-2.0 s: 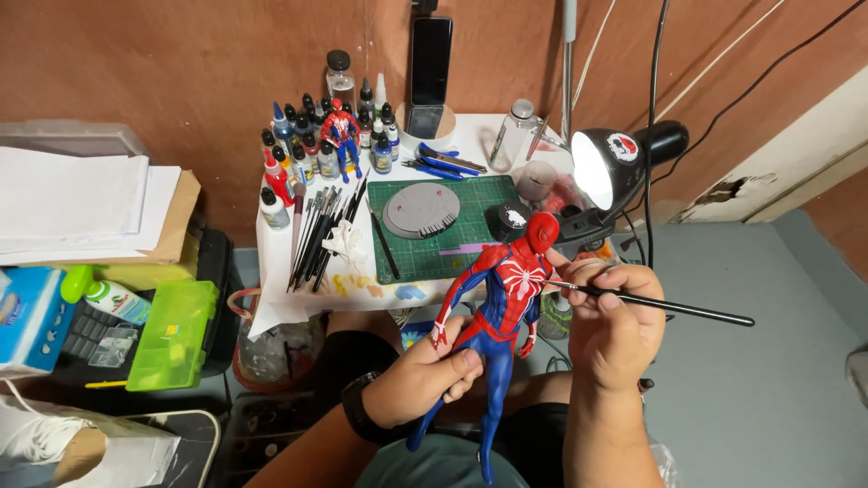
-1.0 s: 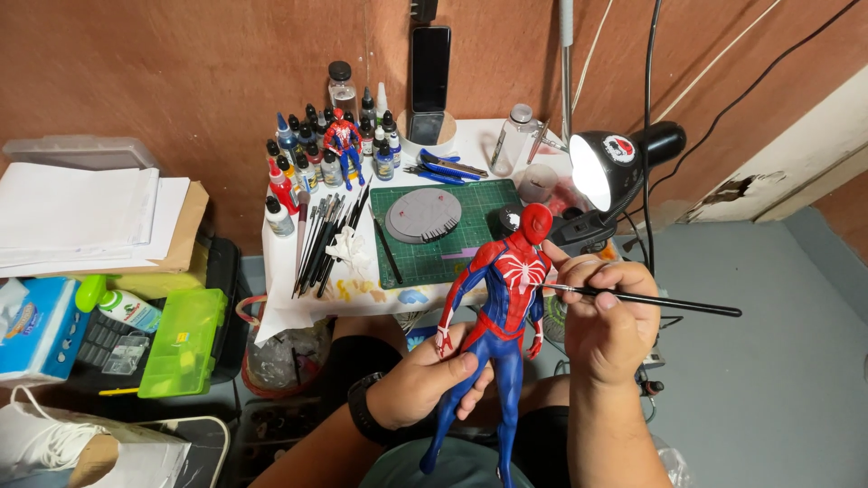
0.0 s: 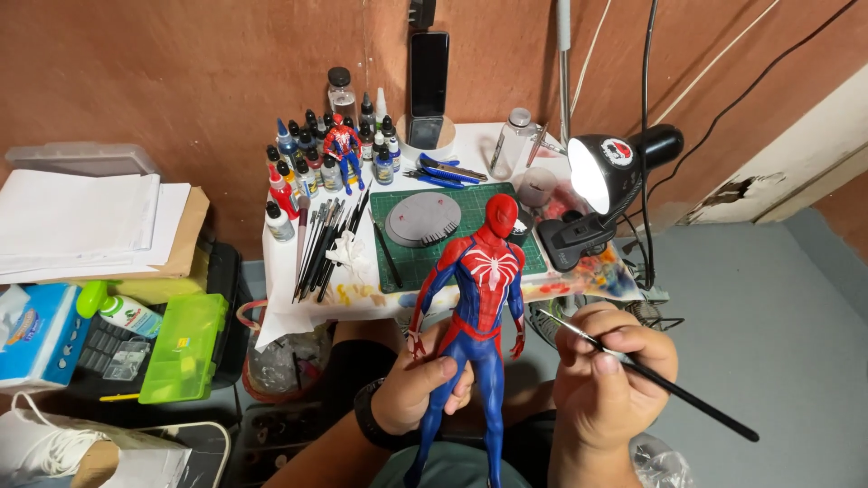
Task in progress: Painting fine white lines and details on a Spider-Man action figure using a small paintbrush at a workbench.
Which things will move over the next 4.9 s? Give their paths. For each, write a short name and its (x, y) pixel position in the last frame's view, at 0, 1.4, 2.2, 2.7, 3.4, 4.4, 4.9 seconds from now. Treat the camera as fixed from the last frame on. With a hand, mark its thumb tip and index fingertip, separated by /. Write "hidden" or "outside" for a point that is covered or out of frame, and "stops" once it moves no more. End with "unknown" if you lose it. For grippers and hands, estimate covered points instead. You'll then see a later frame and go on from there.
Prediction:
large Spider-Man figure: (475, 329) (477, 341) stops
long black fine paintbrush: (647, 373) (566, 401) stops
left hand: (453, 362)/(481, 340) (469, 385)/(492, 346) stops
right hand: (602, 353)/(610, 344) (530, 369)/(535, 360) (528, 368)/(534, 358) (525, 367)/(532, 358) (531, 370)/(536, 360) (531, 371)/(536, 366) (533, 372)/(537, 367)

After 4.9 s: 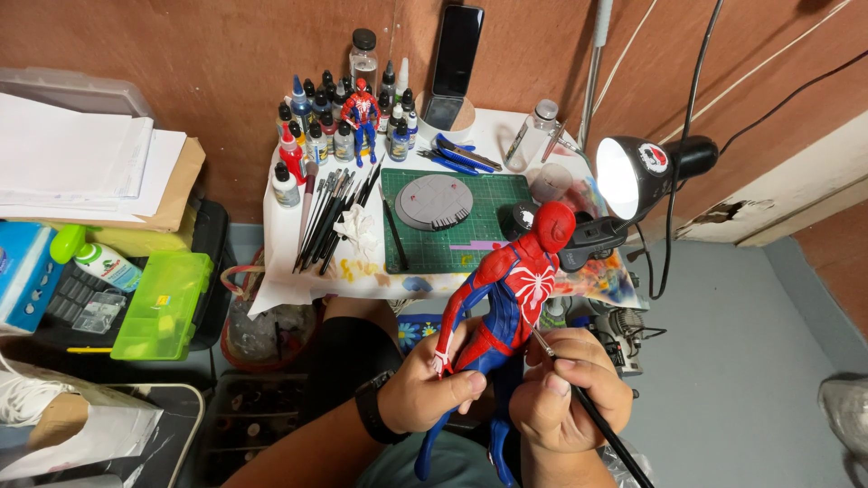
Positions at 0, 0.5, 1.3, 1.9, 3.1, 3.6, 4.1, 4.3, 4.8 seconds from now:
large Spider-Man figure: (496, 339) (497, 339) (497, 340) (498, 340) (498, 339) (494, 338) (449, 293) (439, 283) (439, 280)
long black fine paintbrush: (594, 411) (595, 410) (595, 412) (595, 413) (596, 415) (599, 418) (663, 338) (622, 260) (591, 230)
left hand: (484, 379)/(506, 341) (486, 381)/(507, 341) (485, 381)/(509, 341) (486, 382)/(508, 339) (485, 381)/(509, 339) (486, 379)/(508, 341) (425, 316)/(449, 300) (411, 302)/(436, 299) (410, 292)/(441, 283)
right hand: (560, 372)/(564, 367) (562, 374)/(566, 365) (561, 376)/(563, 369) (564, 377)/(565, 372) (564, 381)/(568, 373) (567, 389)/(571, 381) (630, 301)/(627, 286) (590, 242)/(588, 240) (565, 218)/(561, 220)

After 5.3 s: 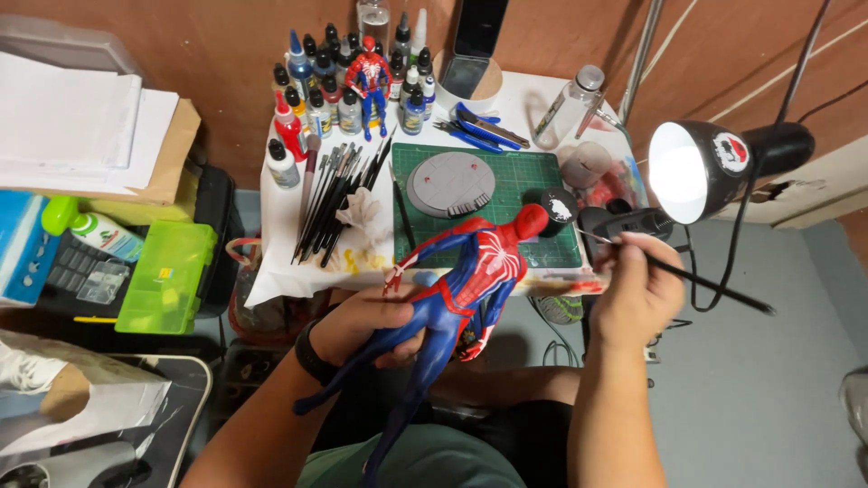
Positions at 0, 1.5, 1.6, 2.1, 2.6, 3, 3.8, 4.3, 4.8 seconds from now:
large Spider-Man figure: (452, 301) (504, 406) (503, 403) (505, 383) (518, 392) (525, 408) (531, 414) stops
long black fine paintbrush: (674, 270) (761, 463) (766, 456) outside outside outside outside outside outside
left hand: (408, 310)/(443, 300) (470, 424)/(453, 417) (471, 421)/(451, 414) (466, 402)/(492, 398) (471, 406)/(505, 404) (477, 423)/(506, 421) (490, 435)/(512, 437) (490, 435)/(494, 438) (490, 436)/(498, 440)
right hand: (629, 242)/(625, 239) (704, 450)/(687, 438) (716, 446)/(694, 423) outside/(695, 477) outside outside outside/(683, 487) outside outside

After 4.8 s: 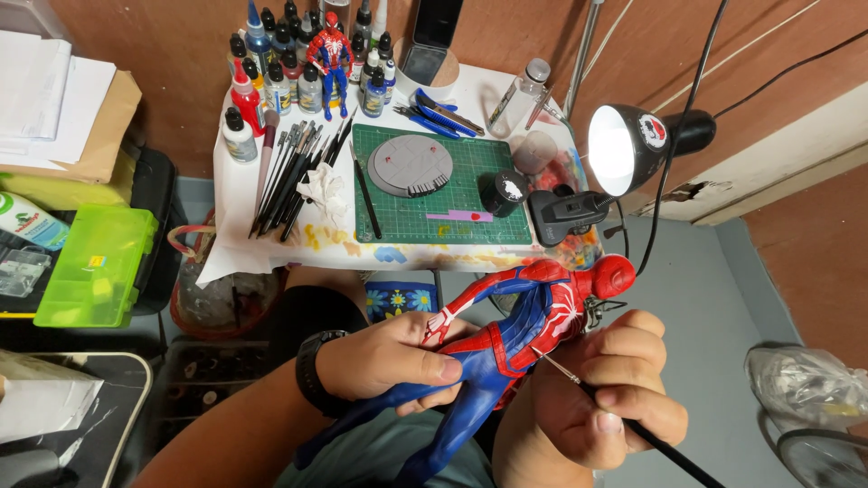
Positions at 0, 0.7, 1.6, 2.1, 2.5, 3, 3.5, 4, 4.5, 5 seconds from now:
left hand: (461, 372)/(467, 380) (460, 371)/(489, 372) (458, 372)/(488, 373) (458, 370)/(463, 377) (458, 371)/(462, 377) (459, 371)/(471, 376) (458, 369)/(472, 374) (459, 370)/(472, 378) (460, 370)/(474, 378) (459, 370)/(492, 369)

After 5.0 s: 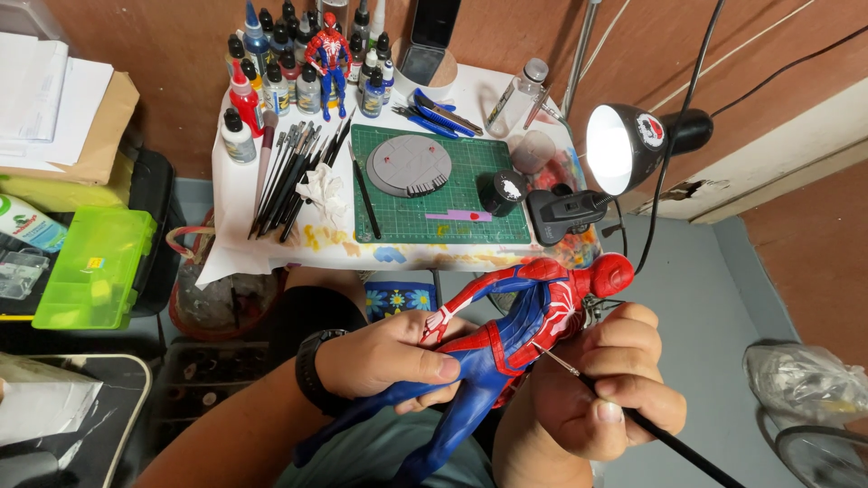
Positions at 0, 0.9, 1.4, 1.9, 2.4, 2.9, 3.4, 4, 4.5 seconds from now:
large Spider-Man figure: (494, 352) (494, 353) (494, 353) (494, 353) (493, 353) (493, 353) (486, 343) (456, 291) (459, 294)
long black fine paintbrush: (639, 418) (643, 415) (643, 417) (648, 414) (645, 417) (652, 415) (663, 411) (691, 410) (682, 413)
left hand: (458, 370)/(491, 368) (459, 371)/(465, 378) (459, 369)/(476, 375) (458, 369)/(475, 375) (456, 369)/(483, 370) (457, 371)/(471, 376) (447, 363)/(455, 364) (429, 329)/(460, 299) (430, 330)/(461, 304)
right hand: (613, 400)/(611, 391) (617, 396)/(613, 388) (616, 398)/(614, 389) (622, 396)/(617, 384) (617, 396)/(613, 388) (623, 393)/(619, 384) (643, 397)/(643, 388) (661, 387)/(667, 380) (655, 391)/(656, 381)

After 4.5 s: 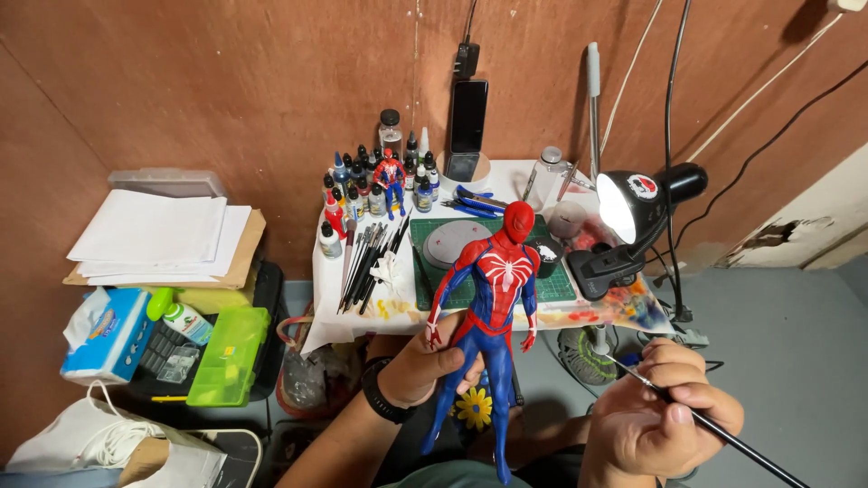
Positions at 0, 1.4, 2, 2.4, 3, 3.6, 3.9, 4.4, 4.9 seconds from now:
large Spider-Man figure: (488, 329) (487, 331) (506, 351) (518, 362) (524, 376) stops
long black fine paintbrush: (708, 423) (708, 428) (739, 433) (700, 411) (672, 425) stops
left hand: (464, 356)/(494, 340) (458, 355)/(490, 340) (486, 373)/(494, 375) (486, 374)/(501, 378) (492, 388)/(510, 391) (493, 390)/(528, 387) stops
right hand: (676, 403)/(679, 396) (664, 403)/(667, 395) (688, 408)/(689, 397) (643, 388)/(641, 380) (615, 395)/(617, 389) stops

